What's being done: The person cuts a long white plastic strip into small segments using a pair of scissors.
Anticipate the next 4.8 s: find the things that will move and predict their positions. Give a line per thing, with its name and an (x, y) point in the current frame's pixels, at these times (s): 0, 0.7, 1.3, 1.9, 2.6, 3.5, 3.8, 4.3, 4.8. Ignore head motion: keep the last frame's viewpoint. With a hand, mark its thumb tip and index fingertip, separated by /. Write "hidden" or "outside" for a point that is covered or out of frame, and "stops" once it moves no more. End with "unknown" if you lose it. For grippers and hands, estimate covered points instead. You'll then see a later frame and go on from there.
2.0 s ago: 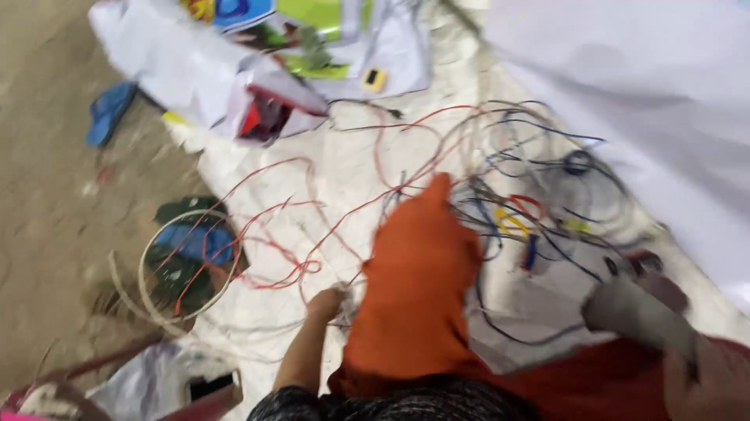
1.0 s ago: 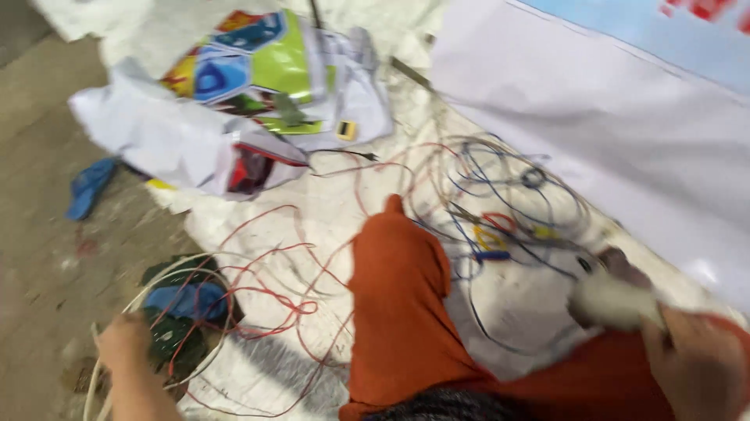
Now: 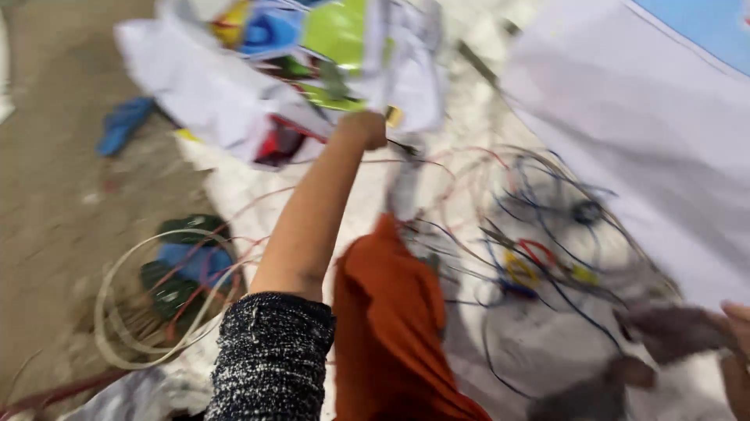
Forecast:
long white plastic strip: hidden (439, 165) (435, 130) (629, 206) (491, 237) (480, 225) (496, 215) (424, 193) (444, 178)
grey work glove: (674, 332) (607, 210) (597, 225) (597, 225) (597, 225) (597, 225) (597, 225) (597, 225) (583, 244)
left hand: (373, 142)/(369, 139) (443, 199)/(421, 200) (441, 133)/(426, 128) (456, 256)/(459, 252) (493, 255)/(506, 220) (511, 219)/(507, 239) (508, 225)/(505, 224) (499, 223)/(490, 216) (498, 215)/(490, 207)
right hand: (724, 355)/(728, 311) (679, 302)/(702, 258) (680, 292)/(694, 255) outside/(720, 113) (524, 230)/(501, 230) (533, 223)/(531, 217) (538, 232)/(528, 214) (518, 227)/(506, 227) (553, 260)/(554, 256)

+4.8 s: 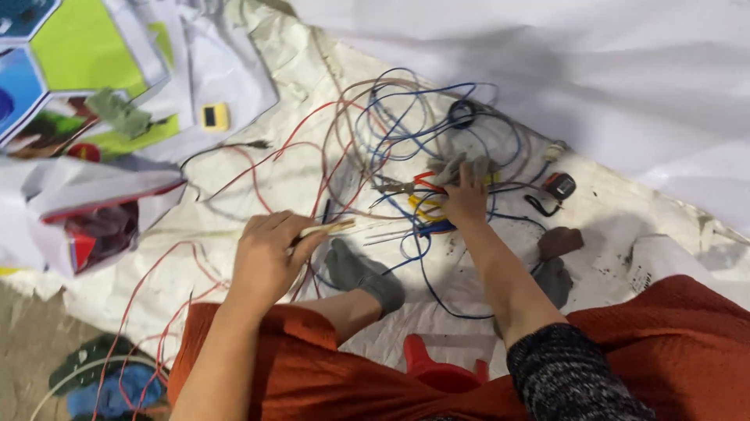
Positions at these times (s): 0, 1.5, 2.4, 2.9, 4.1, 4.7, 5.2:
scissors with red and yellow handles: (417, 192) (420, 195) (717, 196) (624, 400) (673, 309) (415, 304) (412, 292)
long white plastic strip: (240, 234) (243, 215) (217, 256) (244, 225) (318, 141) (256, 83) (268, 77)
grey work glove: (462, 168) (506, 171) (506, 171) (506, 171) hidden hidden hidden
left hand: (328, 237)/(317, 230) (334, 232)/(328, 225) (382, 263)/(372, 252) (393, 220)/(392, 190) (467, 168)/(455, 127) (260, 45)/(283, 39) (261, 49)/(283, 36)
right hand: (444, 197)/(445, 191) (421, 208)/(426, 173) (684, 28)/outside (555, 266)/(602, 157) (530, 159)/(533, 103) (406, 257)/(423, 156) (450, 242)/(449, 168)

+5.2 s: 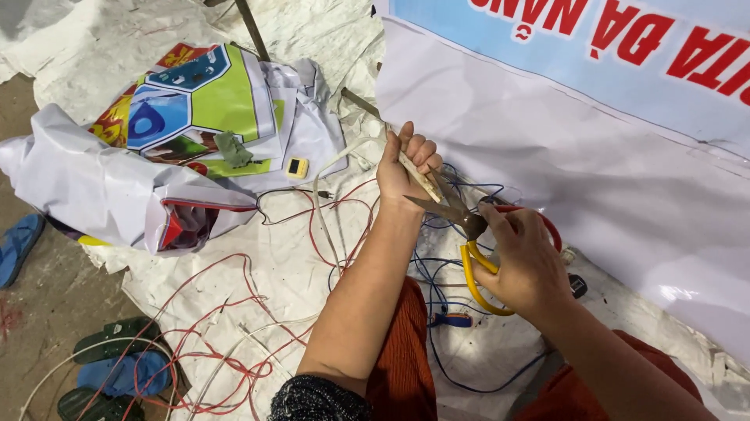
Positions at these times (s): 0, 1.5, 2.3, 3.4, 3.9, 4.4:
right hand: (476, 265)/(484, 208) (486, 254)/(486, 213) (469, 281)/(488, 204) (467, 284)/(491, 207) (466, 284)/(492, 205) (475, 281)/(492, 206)

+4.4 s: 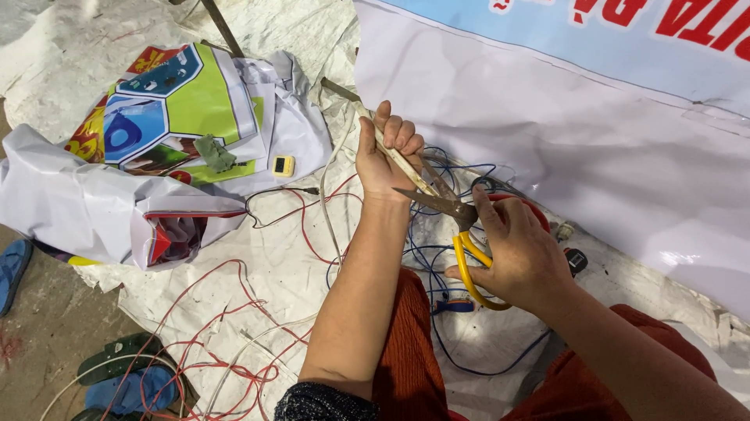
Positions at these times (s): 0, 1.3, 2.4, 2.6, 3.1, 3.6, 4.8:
left hand: (358, 118)/(383, 103) (364, 128)/(386, 132) (368, 122)/(391, 129) (366, 122)/(388, 128) (366, 122)/(387, 125) (366, 120)/(387, 127) (369, 120)/(394, 115)
right hand: (469, 268)/(478, 189) (467, 264)/(481, 185) (471, 264)/(480, 190) (472, 265)/(481, 190) (474, 261)/(482, 191) (477, 252)/(481, 201) (464, 265)/(480, 192)

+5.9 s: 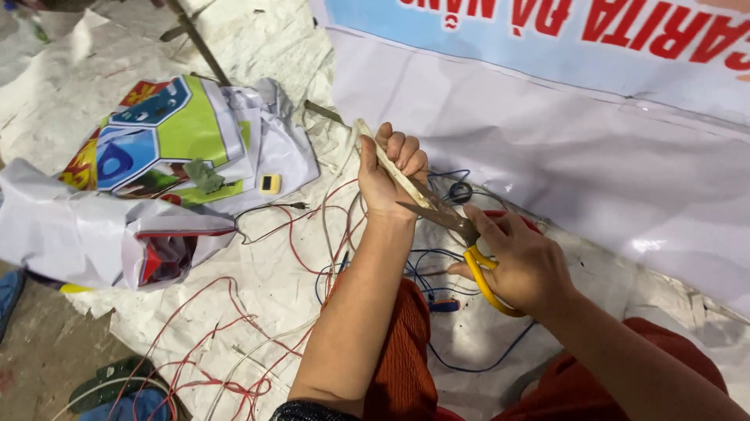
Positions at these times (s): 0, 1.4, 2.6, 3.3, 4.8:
scissors with red and yellow handles: (469, 234) (582, 252) (582, 246) (586, 240) (602, 231)
long white plastic strip: (373, 144) (502, 158) (491, 158) (483, 153) (466, 149)
left hand: (359, 135)/(382, 126) (529, 200)/(535, 185) (526, 206)/(531, 188) (521, 197)/(525, 178) (501, 178)/(504, 162)
right hand: (454, 268)/(468, 209) (569, 274)/(596, 225) (571, 264)/(590, 211) (579, 254)/(584, 206) (570, 239)/(590, 201)

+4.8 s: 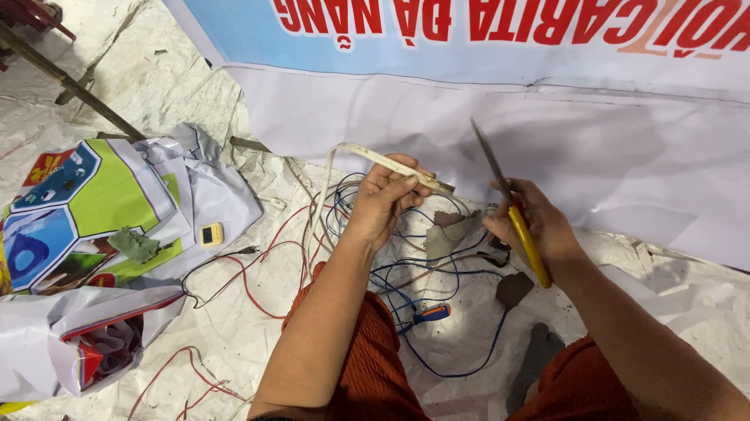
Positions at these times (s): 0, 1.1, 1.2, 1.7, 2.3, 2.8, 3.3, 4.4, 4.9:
scissors with red and yellow handles: (513, 208) (477, 167) (486, 157) (475, 154) (465, 151) (461, 170) (481, 180) (488, 191) (479, 198)
long white plastic strip: (373, 157) (414, 196) (417, 195) (431, 184) (427, 182) (412, 171) (402, 181) (395, 209) (408, 206)
left hand: (412, 178)/(412, 162) (429, 197)/(428, 189) (433, 198)/(434, 191) (432, 179)/(436, 193) (421, 176)/(429, 197) (404, 171)/(414, 165) (399, 176)/(413, 171) (412, 195)/(419, 204) (410, 218)/(413, 215)
right hand: (487, 223)/(498, 181) (452, 182)/(457, 141) (458, 172)/(466, 135) (451, 161)/(452, 142) (439, 166)/(442, 141) (432, 201)/(452, 140) (497, 202)/(478, 151) (494, 196)/(478, 163) (493, 206)/(469, 172)

